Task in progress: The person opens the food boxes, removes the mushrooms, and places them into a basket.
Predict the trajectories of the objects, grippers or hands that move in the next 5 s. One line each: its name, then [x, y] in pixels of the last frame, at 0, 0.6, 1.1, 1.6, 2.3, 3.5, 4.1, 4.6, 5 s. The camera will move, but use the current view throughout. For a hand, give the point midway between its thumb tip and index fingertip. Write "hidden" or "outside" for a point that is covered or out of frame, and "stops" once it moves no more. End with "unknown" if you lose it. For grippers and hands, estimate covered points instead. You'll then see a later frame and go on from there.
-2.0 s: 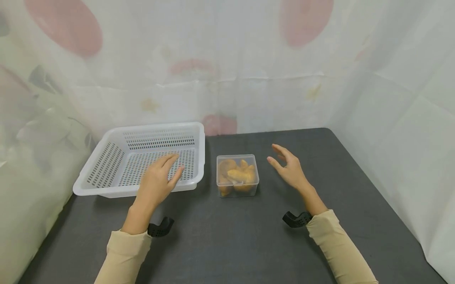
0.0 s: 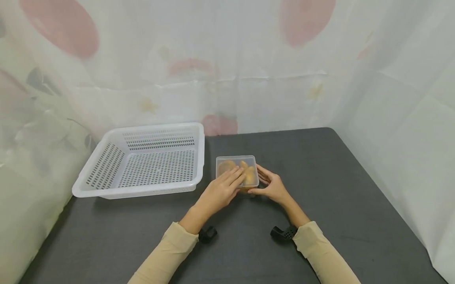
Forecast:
left hand: [237, 183] [237, 184] [238, 183] [236, 183] [239, 183] [233, 170] [217, 175] [214, 182] [214, 177]

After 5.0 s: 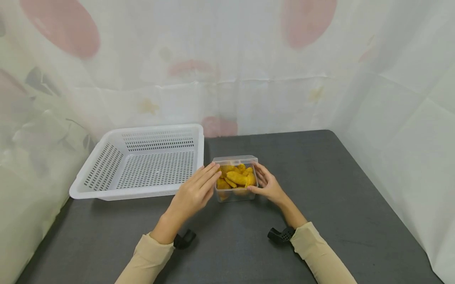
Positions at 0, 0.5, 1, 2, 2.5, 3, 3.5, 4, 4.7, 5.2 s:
left hand: [213, 179] [213, 169] [213, 160] [214, 148] [216, 141] [216, 140] [215, 145] [220, 162] [231, 176] [231, 179]

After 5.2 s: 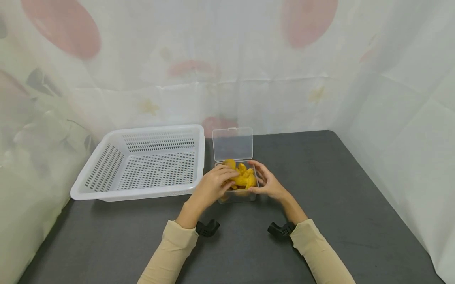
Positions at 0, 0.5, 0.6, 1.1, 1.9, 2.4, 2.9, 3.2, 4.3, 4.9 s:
yellow mushroom: [242, 180] [241, 181] [241, 180] [238, 171] [215, 160] [190, 157] [175, 164] [164, 174] stops
left hand: [233, 180] [231, 178] [231, 177] [223, 169] [198, 160] [173, 157] [159, 157] [161, 158] [200, 166] [217, 172]

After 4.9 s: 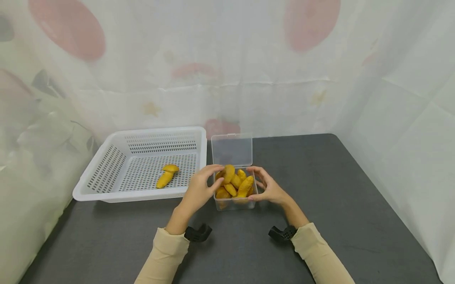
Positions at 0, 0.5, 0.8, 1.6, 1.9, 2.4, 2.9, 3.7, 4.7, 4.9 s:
yellow mushroom with darker cap: [232, 177] [233, 178] [234, 178] [235, 179] [235, 178] [230, 172] [223, 167] [206, 160] [184, 159] [179, 158]
left hand: [218, 175] [222, 175] [225, 175] [226, 177] [226, 177] [221, 170] [212, 165] [193, 159] [170, 157] [165, 157]

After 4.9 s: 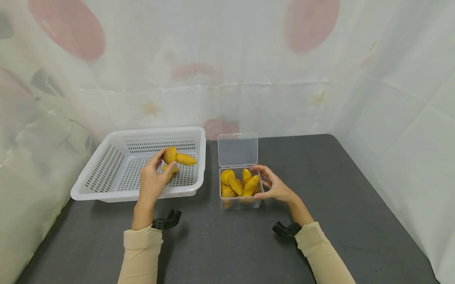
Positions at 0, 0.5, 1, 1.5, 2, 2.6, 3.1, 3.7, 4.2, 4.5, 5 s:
yellow mushroom with darker cap: [178, 158] [176, 176] stops
left hand: [164, 156] [165, 156] [179, 159] [207, 169] [233, 177] [245, 179] [248, 182] [248, 183] [247, 183] [247, 183] [246, 179]

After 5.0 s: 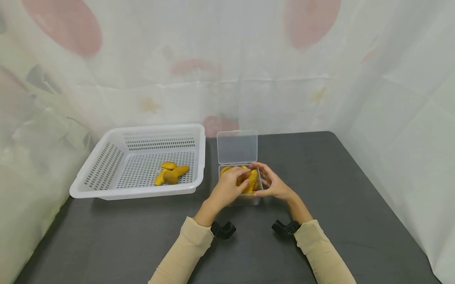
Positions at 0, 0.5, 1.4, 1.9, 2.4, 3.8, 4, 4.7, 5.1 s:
yellow mushroom: [251, 181] [251, 180] [247, 177] [246, 172] [240, 166] [199, 155] [192, 154] [179, 180] [179, 180]
left hand: [246, 177] [248, 179] [241, 170] [236, 166] [228, 162] [185, 153] [179, 152] [170, 153] [173, 153]

